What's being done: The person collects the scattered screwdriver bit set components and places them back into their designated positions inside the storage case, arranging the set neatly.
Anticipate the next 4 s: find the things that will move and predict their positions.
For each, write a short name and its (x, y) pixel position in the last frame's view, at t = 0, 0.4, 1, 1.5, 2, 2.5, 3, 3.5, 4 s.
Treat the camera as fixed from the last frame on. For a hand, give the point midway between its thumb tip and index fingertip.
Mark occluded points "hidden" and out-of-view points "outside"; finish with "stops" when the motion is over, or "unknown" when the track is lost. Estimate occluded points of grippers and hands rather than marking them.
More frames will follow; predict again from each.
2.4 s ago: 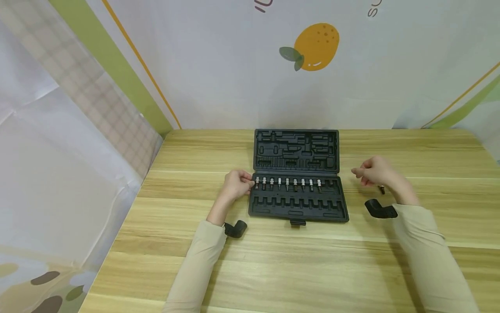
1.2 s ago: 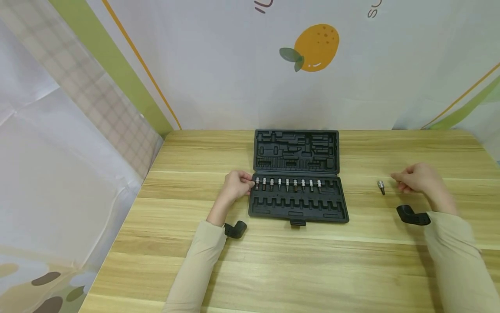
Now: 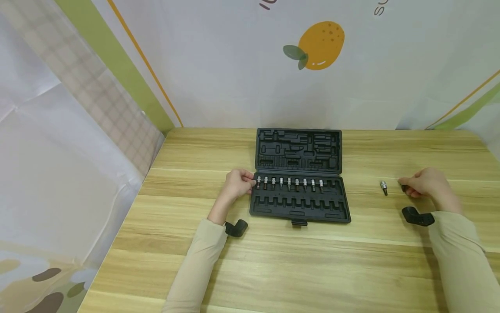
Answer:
silver socket bit with black tip: (400, 184) (398, 184) (385, 182) (370, 182) (357, 183) (345, 184) (336, 184) (331, 185) (329, 185)

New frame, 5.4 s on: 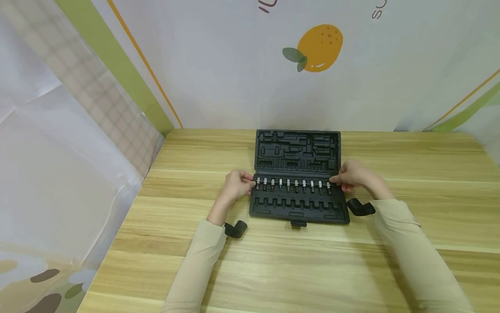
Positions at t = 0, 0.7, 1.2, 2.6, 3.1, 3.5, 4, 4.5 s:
silver socket bit with black tip: (382, 189) (382, 189) (382, 189) (382, 190) (376, 190) (365, 188) (357, 187) (346, 187)
right hand: (333, 185) (346, 182) (362, 183) (378, 191) (371, 190) (362, 188) (353, 187) (343, 187)

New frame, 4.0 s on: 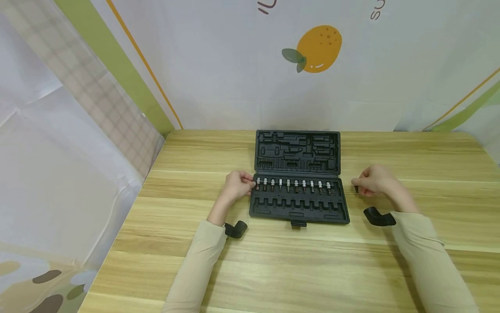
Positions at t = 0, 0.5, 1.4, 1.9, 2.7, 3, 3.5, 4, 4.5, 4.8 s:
silver socket bit with black tip: (356, 187) (346, 187) (336, 186) stops
right hand: (353, 187) (343, 187) (336, 188) (338, 186) (337, 181) (337, 183) (335, 182) (335, 184) (335, 162) (336, 146)

